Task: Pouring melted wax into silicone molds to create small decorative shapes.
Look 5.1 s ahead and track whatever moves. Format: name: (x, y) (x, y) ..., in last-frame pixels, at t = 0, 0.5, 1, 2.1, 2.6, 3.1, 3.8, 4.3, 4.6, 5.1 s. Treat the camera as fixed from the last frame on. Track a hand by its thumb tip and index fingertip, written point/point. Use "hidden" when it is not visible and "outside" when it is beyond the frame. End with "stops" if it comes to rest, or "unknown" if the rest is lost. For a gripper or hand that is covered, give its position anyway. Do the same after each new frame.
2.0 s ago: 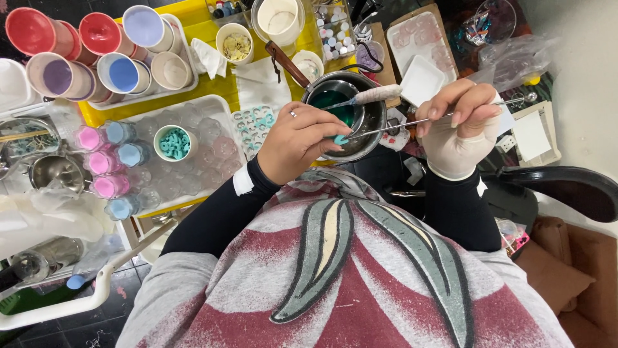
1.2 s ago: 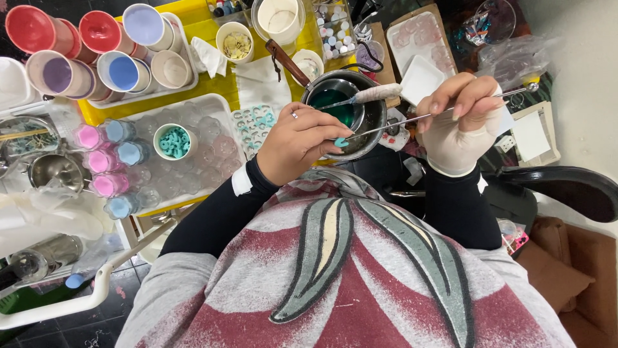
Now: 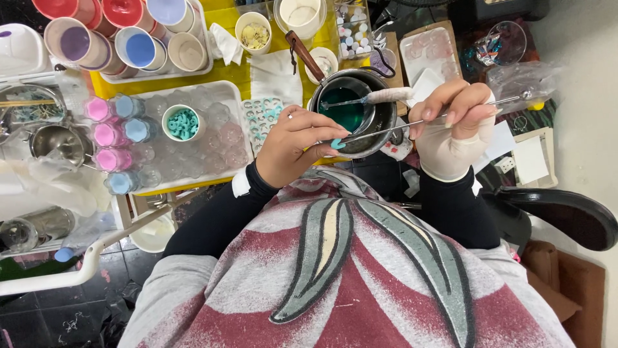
long thin metal spatula: (433, 119) (437, 113) (390, 117) (419, 136) (446, 145) (443, 130) (427, 125) (407, 87) (402, 89) (393, 95)
white silicone letter mold: (262, 120) (262, 120) (262, 120) (262, 120) (284, 126) (286, 131) (278, 145) (369, 143) (385, 144) (380, 146)
small curved teal wax letter: hidden hidden hidden hidden hidden hidden hidden (332, 115) (342, 124) (345, 133)
left hand: (334, 153)/(343, 135) (334, 154)/(343, 137) (204, 130)/(188, 124) (280, 125)/(257, 94) (280, 130)/(256, 89) (275, 123)/(267, 107) (265, 142)/(268, 133) (326, 131)/(322, 115) (335, 137)/(329, 122) (338, 146)/(326, 137)
right hand: (493, 109)/(450, 120) (498, 105)/(457, 114) (373, 120)/(373, 125) (442, 136)/(429, 132) (463, 151)/(450, 145) (487, 126)/(467, 121) (476, 123)/(451, 115) (352, 139)/(356, 112) (339, 136)/(348, 104) (335, 147)/(342, 117)

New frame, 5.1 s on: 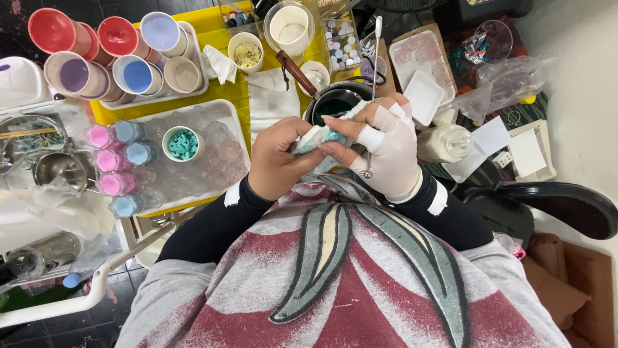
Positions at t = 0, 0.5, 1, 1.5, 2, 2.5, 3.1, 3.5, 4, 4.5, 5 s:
long thin metal spatula: (374, 97) (370, 100) (384, 99) (373, 113) (374, 111) (373, 102) (368, 101) (349, 92) (350, 92) (420, 137) (454, 111)
white silicone letter mold: (323, 138) (328, 139) (327, 137) (327, 135) (326, 135) (322, 138) (318, 142) (307, 142) (308, 141) (253, 137) (276, 135)
small curved teal wax letter: (333, 136) (330, 135) (327, 134) (327, 136) (328, 137) (326, 137) hidden hidden hidden (368, 150) (362, 169)
left hand: (327, 149)/(315, 141) (329, 158)/(321, 148) (322, 147)/(317, 136) (325, 150)/(316, 142) (325, 149)/(318, 141) (323, 147)/(316, 134) (318, 141)/(314, 125) (302, 139)/(299, 121) (296, 137)/(295, 119) (252, 127)/(254, 119) (265, 123)/(256, 106)
right hand: (324, 150)/(327, 120) (327, 164)/(326, 133) (326, 154)/(342, 133) (329, 154)/(342, 134) (327, 148)/(342, 133) (328, 146)/(341, 132) (325, 137)/(338, 126) (310, 142)/(325, 123) (312, 147)/(336, 126) (354, 151)/(378, 144) (358, 172)/(371, 170)

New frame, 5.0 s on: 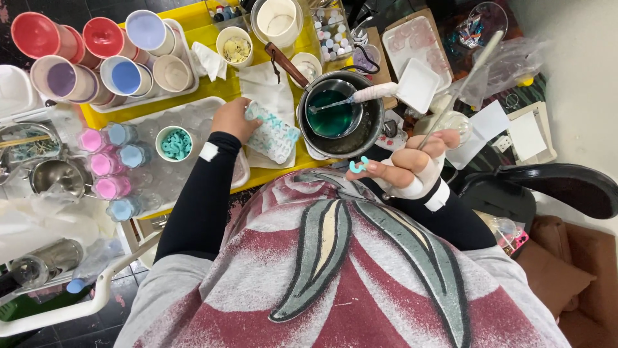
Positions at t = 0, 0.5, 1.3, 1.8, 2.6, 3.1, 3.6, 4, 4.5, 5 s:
long thin metal spatula: (450, 104) (388, 96) (364, 103) (390, 128) (412, 132) (449, 124) (454, 121) (466, 122) (465, 117) (421, 138)
white silicone letter mold: (271, 132) (260, 120) stops
small curved teal wax letter: (358, 165) (334, 163) (328, 156) (334, 143) (320, 134) (324, 135) (325, 136) (323, 137) (329, 140) (330, 141)
left hand: (260, 122)/(250, 104) (319, 168)/(334, 136) (326, 165)/(333, 119) (327, 150)/(329, 115) (311, 132)/(318, 124) (314, 133)/(320, 120) (314, 134)/(321, 121) (313, 134)/(320, 123) (319, 138)/(329, 125) (319, 140)/(330, 127)
right hand: (354, 169)/(367, 167) (332, 171)/(343, 165) (338, 164)/(342, 137) (358, 146)/(376, 117) (405, 129)/(403, 129) (470, 127)/(453, 119) (501, 118)/(479, 117) (515, 122)/(489, 121) (524, 115)/(502, 109) (486, 145)/(464, 136)

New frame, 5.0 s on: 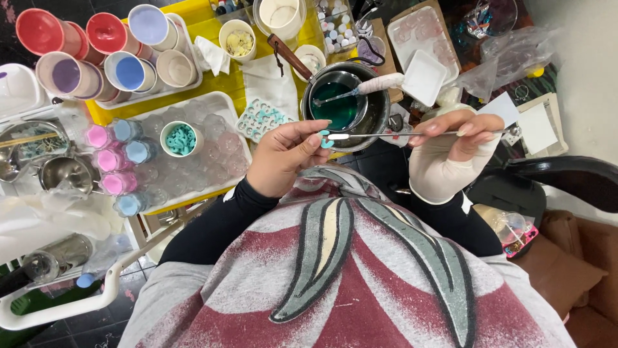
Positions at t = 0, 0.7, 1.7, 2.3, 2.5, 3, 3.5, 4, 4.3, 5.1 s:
long thin metal spatula: (417, 134) (420, 134) (354, 117) (352, 115) (388, 89) (413, 112) (411, 110) (410, 111) (414, 110) (417, 115)
small curved teal wax letter: (325, 139) (325, 141) (315, 147) (326, 155) (322, 148) (325, 151) (327, 154) (328, 155) (326, 157) (324, 139)
left hand: (314, 138)/(325, 125) (314, 141)/(323, 127) (310, 140)/(320, 123) (320, 149)/(327, 119) (316, 144)/(322, 115) (319, 145)/(323, 113) (321, 148)/(326, 116) (321, 149)/(326, 117) (320, 150)/(325, 117) (316, 135)/(313, 109)
right hand: (483, 139)/(461, 131) (482, 137)/(460, 128) (335, 152)/(342, 142) (328, 162)/(334, 148) (421, 108)/(429, 97) (466, 89)/(452, 89) (462, 86)/(445, 86) (462, 88)/(446, 87) (472, 80)/(458, 81) (477, 101)/(462, 99)

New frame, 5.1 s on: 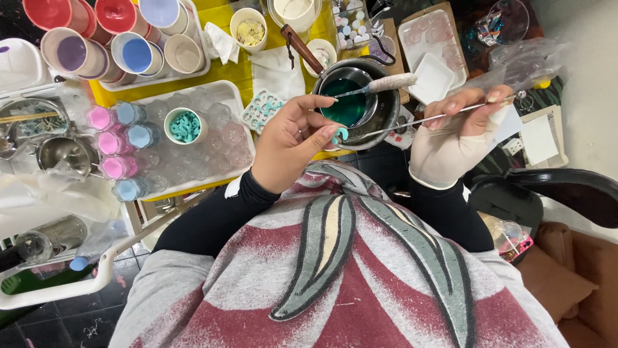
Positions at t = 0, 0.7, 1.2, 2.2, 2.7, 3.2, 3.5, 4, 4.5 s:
long thin metal spatula: (435, 117) (418, 144) (378, 106) (407, 105) (395, 111) (414, 95) (405, 97) (418, 115) (426, 122)
white silicone letter mold: (264, 111) (264, 111) (264, 111) (264, 111) (264, 111) (264, 111) (264, 111) (294, 122) (296, 124)
small curved teal wax letter: (339, 135) (345, 138) (348, 143) (351, 145) (349, 147) hidden hidden hidden hidden
left hand: (331, 130)/(329, 104) (336, 132)/(337, 108) (339, 136)/(341, 112) (342, 138)/(347, 119) (341, 138)/(344, 119) (194, 117)/(185, 103) (191, 117)/(186, 103) (297, 120)/(276, 92) (292, 116)/(263, 80)
right hand: (499, 107)/(483, 104) (377, 148)/(392, 126) (351, 151)/(358, 138) (356, 146)/(356, 137) (355, 149)/(358, 143) (388, 113)/(390, 112) (379, 117)/(383, 115) (400, 129)/(395, 132) (401, 135)/(399, 140)

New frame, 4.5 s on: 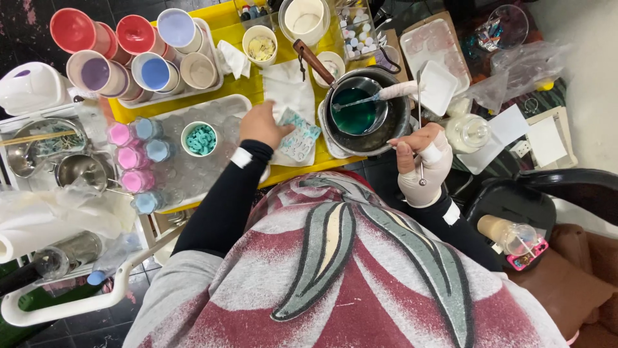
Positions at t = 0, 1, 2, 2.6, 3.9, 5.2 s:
long thin metal spatula: (420, 128) (343, 97) (390, 107) (380, 98) (343, 120) (379, 100)
white silicone letter mold: (295, 134) (286, 147) (263, 146) (276, 140) (256, 137) (256, 137)
teal X-shaped wax letter: hidden (311, 130) (364, 110) (357, 121) (346, 154) (335, 145)
left hand: (293, 126)/(264, 92) (302, 151)/(300, 135) (261, 140)/(265, 134) (272, 125)/(258, 113) (338, 163)/(338, 162) (324, 146)/(335, 149)
right hand: (397, 141)/(396, 145) (303, 146)/(303, 119) (374, 103)/(365, 109) (366, 114)/(363, 116) (346, 150)/(337, 147) (329, 163)/(335, 154)

